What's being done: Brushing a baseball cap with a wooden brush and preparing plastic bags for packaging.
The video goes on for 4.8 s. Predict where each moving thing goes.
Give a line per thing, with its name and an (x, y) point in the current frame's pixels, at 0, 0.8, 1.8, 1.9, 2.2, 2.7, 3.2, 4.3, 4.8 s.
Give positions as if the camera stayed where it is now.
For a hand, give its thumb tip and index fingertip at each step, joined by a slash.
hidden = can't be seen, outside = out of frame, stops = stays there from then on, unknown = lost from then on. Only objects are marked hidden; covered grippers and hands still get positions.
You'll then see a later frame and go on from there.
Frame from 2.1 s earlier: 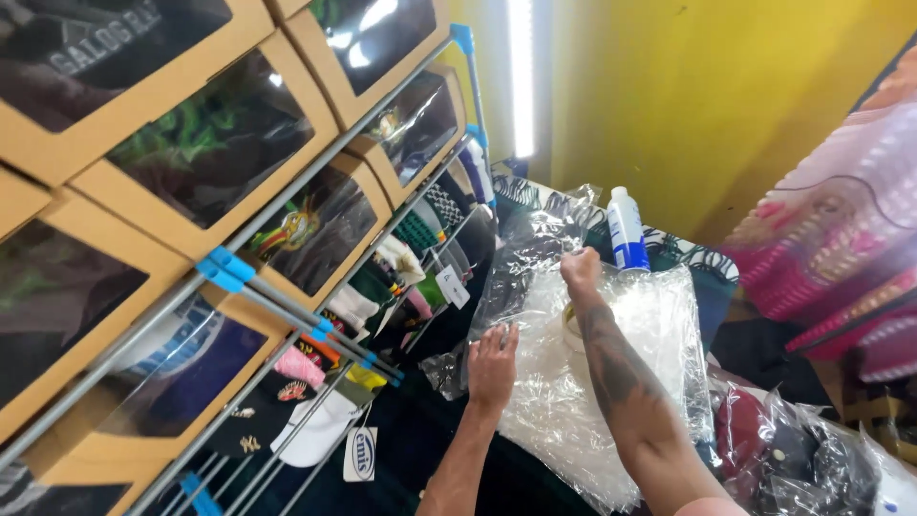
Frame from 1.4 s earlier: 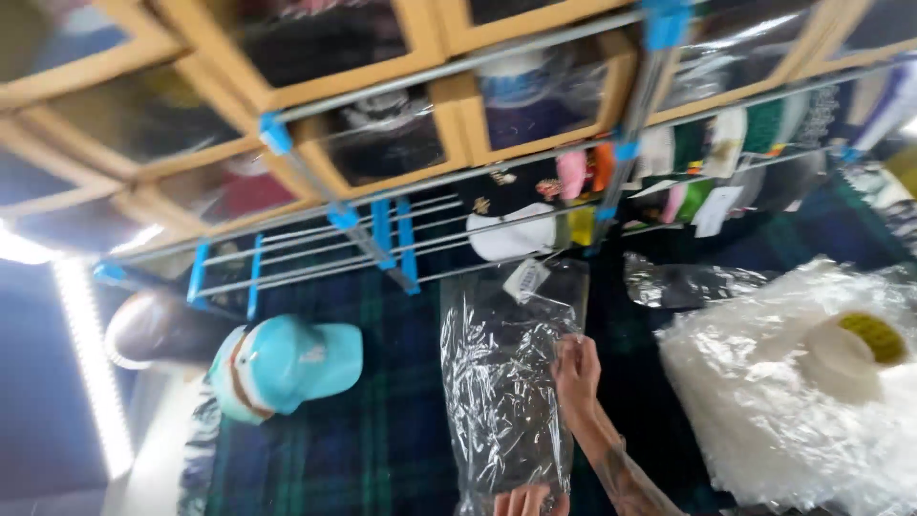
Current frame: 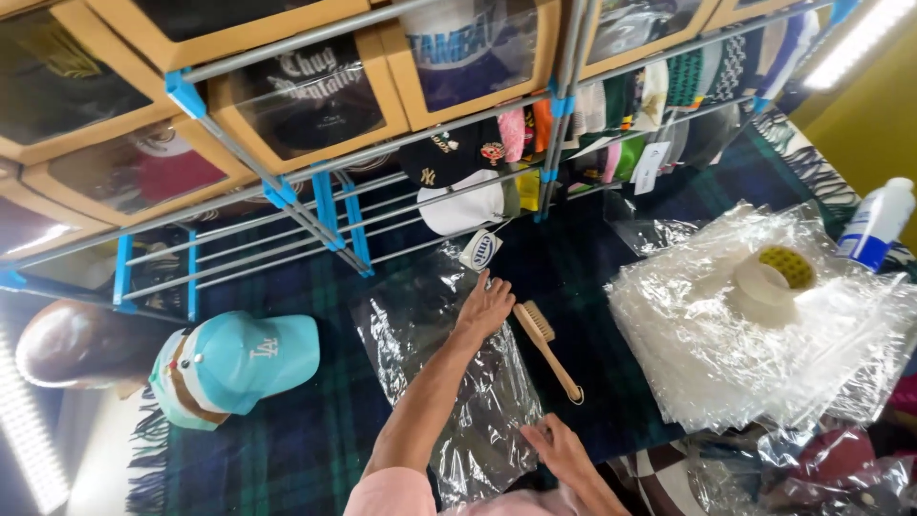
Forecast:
clear plastic bag: (447, 380) (466, 377) (462, 371) (458, 372) (458, 379) (461, 378) (453, 371) (479, 367) (468, 349)
wooden brush: (547, 348) (547, 348) (547, 348) (547, 348) (547, 348) (550, 345) (565, 342) stops
left hand: (501, 306)/(507, 298) (462, 485)/(447, 483) (415, 474)/(399, 465) (428, 451)/(414, 436) (525, 376)/(519, 341) (524, 359)/(514, 324) (528, 360)/(523, 319) (538, 463)/(537, 419) (457, 437)/(450, 422)
right hand: (522, 425)/(538, 438) (408, 390)/(399, 363) (551, 439)/(548, 454) (551, 438)/(549, 457) (547, 452)/(551, 470) (560, 365)/(565, 371) (495, 428)/(508, 391) (461, 366)/(446, 330) (437, 384)/(411, 365)

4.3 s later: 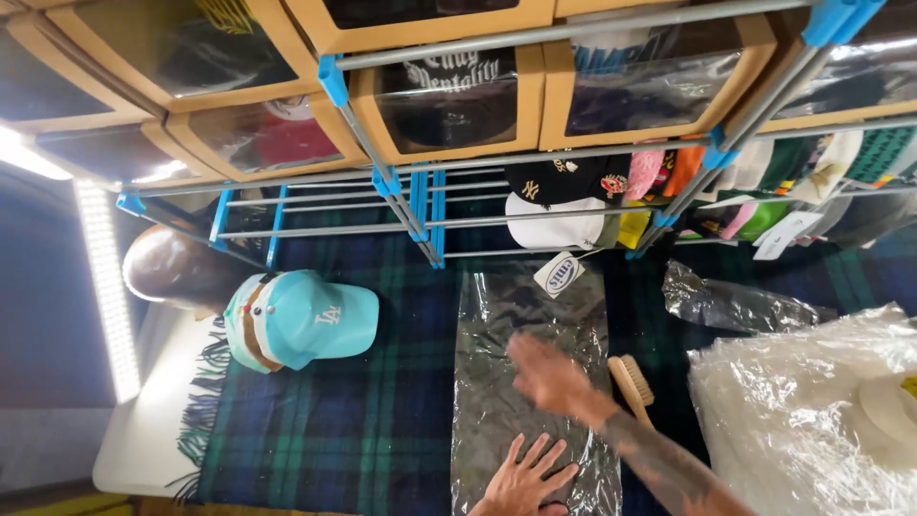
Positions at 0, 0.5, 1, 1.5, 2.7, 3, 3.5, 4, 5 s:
clear plastic bag: (533, 394) (527, 374) (527, 368) (524, 369) (527, 386) (527, 392) (522, 382) (521, 388) (520, 378)
left hand: (569, 511)/(579, 464) (491, 454)/(489, 438) (495, 456)/(493, 438) (548, 422)/(562, 391) (521, 465)/(513, 424) (518, 497)/(507, 453) (520, 489)/(503, 445) (475, 463)/(462, 426) (419, 453)/(410, 400)
right hand: (513, 384)/(506, 343) (483, 394)/(463, 367) (457, 427)/(433, 405) (562, 457)/(573, 416) (545, 476)/(537, 433) (553, 345)/(558, 310) (537, 317)/(551, 286) (580, 456)/(590, 421) (597, 410)/(589, 392)

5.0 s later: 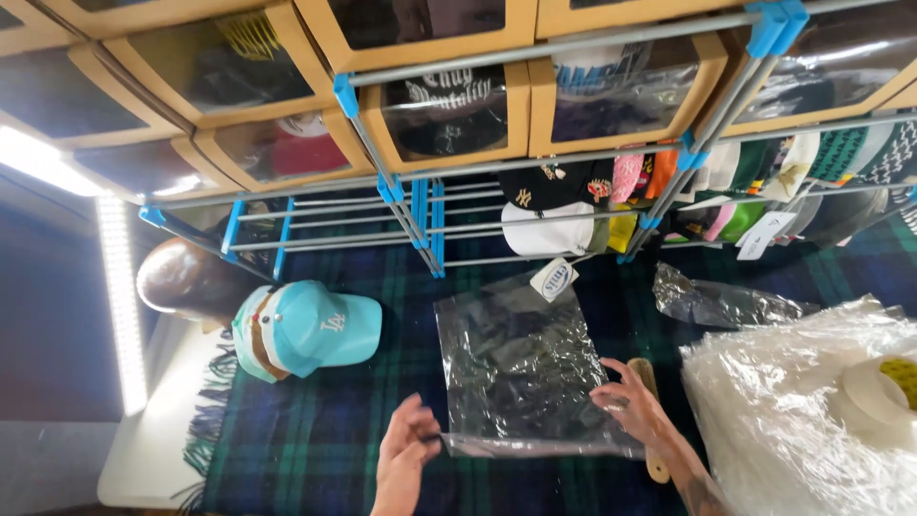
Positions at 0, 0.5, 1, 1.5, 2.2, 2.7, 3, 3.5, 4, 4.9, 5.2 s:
clear plastic bag: (523, 376) (543, 366) (528, 360) (525, 382) (533, 375) (531, 381) (527, 385) (533, 380) (528, 380) (523, 380) (521, 387)
left hand: (428, 449)/(418, 399) (478, 409)/(478, 390) (469, 402)/(471, 413) (463, 429)/(445, 407) (531, 415)/(520, 376) (534, 414)/(517, 376) (533, 416)/(517, 378) (519, 362)/(512, 330) (496, 359)/(474, 331) (489, 378)/(464, 352) (475, 396)/(441, 382)
right hand: (599, 406)/(591, 389) (607, 402)/(600, 418) (600, 373)/(604, 403) (593, 387)/(603, 387) (514, 400)/(518, 368) (532, 383)/(548, 350) (541, 347)/(550, 316) (520, 366)/(534, 334) (556, 365)/(578, 336) (566, 372)/(592, 347) (575, 382)/(611, 356)

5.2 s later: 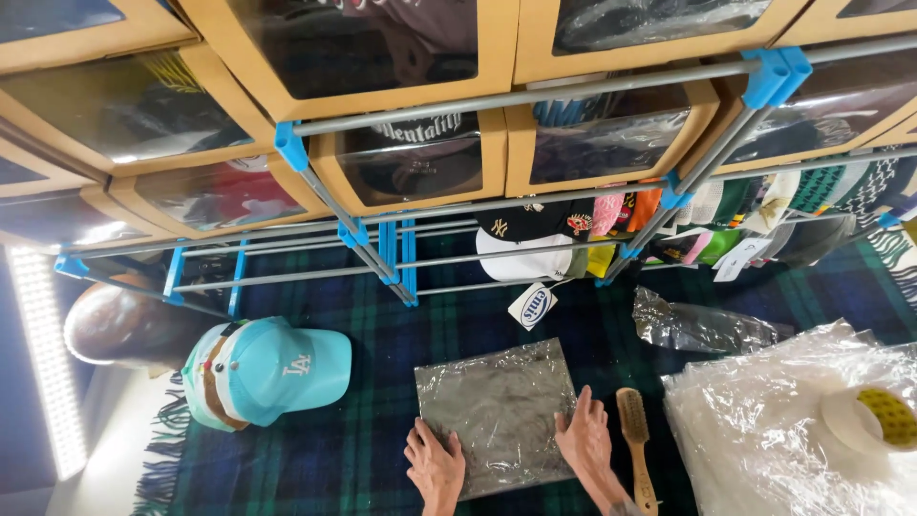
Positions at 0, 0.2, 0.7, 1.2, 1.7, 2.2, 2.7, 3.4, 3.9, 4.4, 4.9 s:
clear plastic bag: (500, 419) (499, 424) (503, 435) (750, 303) (831, 388) (841, 441) (822, 459) (818, 451) (829, 449) stops
roll of packing tape: (871, 421) (871, 421) (871, 421) (871, 421) (871, 421) outside (865, 444) (863, 439) (863, 435) (869, 444) (869, 444)
left hand: (453, 432)/(416, 419) (446, 441)/(419, 430) (451, 455)/(452, 446) (672, 337)/(665, 322) (809, 401)/(797, 385) (802, 464)/(767, 432) outside/(777, 437) (822, 511)/(771, 431) (821, 509)/(776, 433) outside outside
right hand: (555, 412)/(590, 384) (559, 409)/(577, 398) (574, 413)/(573, 423) outside (908, 459)/(908, 459) outside (824, 467)/(855, 441) (827, 462)/(854, 440) (829, 461)/(851, 437) outside outside

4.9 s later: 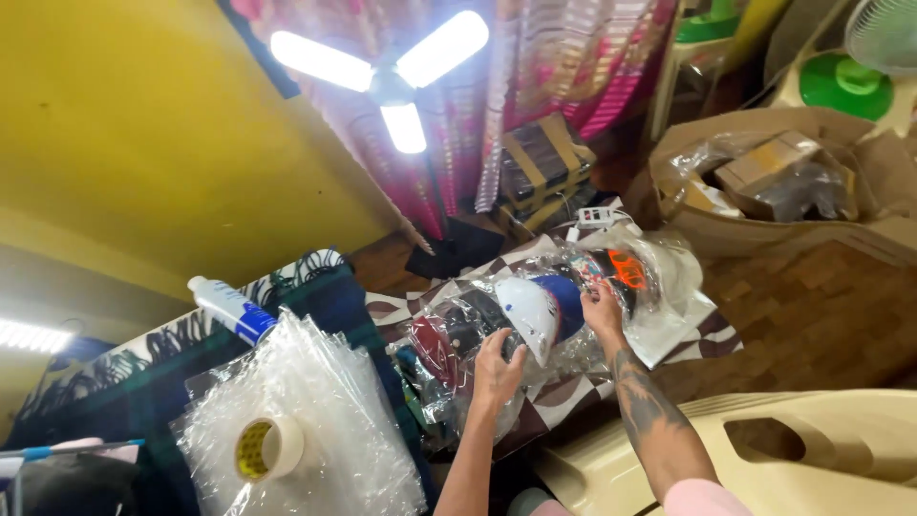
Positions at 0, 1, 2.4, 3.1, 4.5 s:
white and blue Ryder Cup cap: (540, 311) (562, 298) outside outside outside
clear plastic bag: (540, 317) (558, 307) outside outside outside
left hand: (524, 347)/(511, 328) (566, 330)/(552, 327) outside outside outside
right hand: (580, 291)/(587, 285) (604, 288)/(609, 295) outside outside outside

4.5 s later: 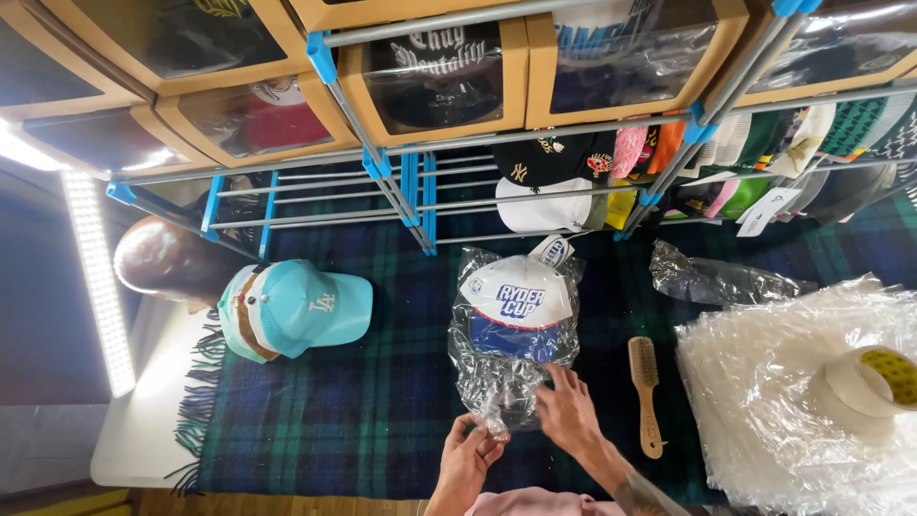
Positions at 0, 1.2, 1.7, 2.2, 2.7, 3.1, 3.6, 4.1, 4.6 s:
white and blue Ryder Cup cap: (516, 307) (524, 310) (524, 335) (526, 344) (583, 358) (610, 332) (579, 307) (532, 332) (534, 333)
clear plastic bag: (514, 341) (537, 358) (543, 366) (535, 358) (474, 328) (374, 330) (422, 384) (473, 392) (601, 317)
left hand: (484, 424)/(480, 421) (543, 419)/(540, 410) (519, 282)/(498, 255) (451, 257)/(453, 261) (356, 274)/(360, 288) (212, 362)/(225, 365) (293, 444)/(303, 427) (355, 440)/(364, 422) (430, 350)/(440, 363)
right hand: (537, 401)/(539, 394) (546, 373)/(539, 372) (579, 398)/(573, 378) (603, 390)/(597, 382) (648, 371)/(640, 361) (649, 380)/(655, 383) (589, 359)/(594, 344) (545, 382)/(540, 381) (658, 401)/(641, 395)

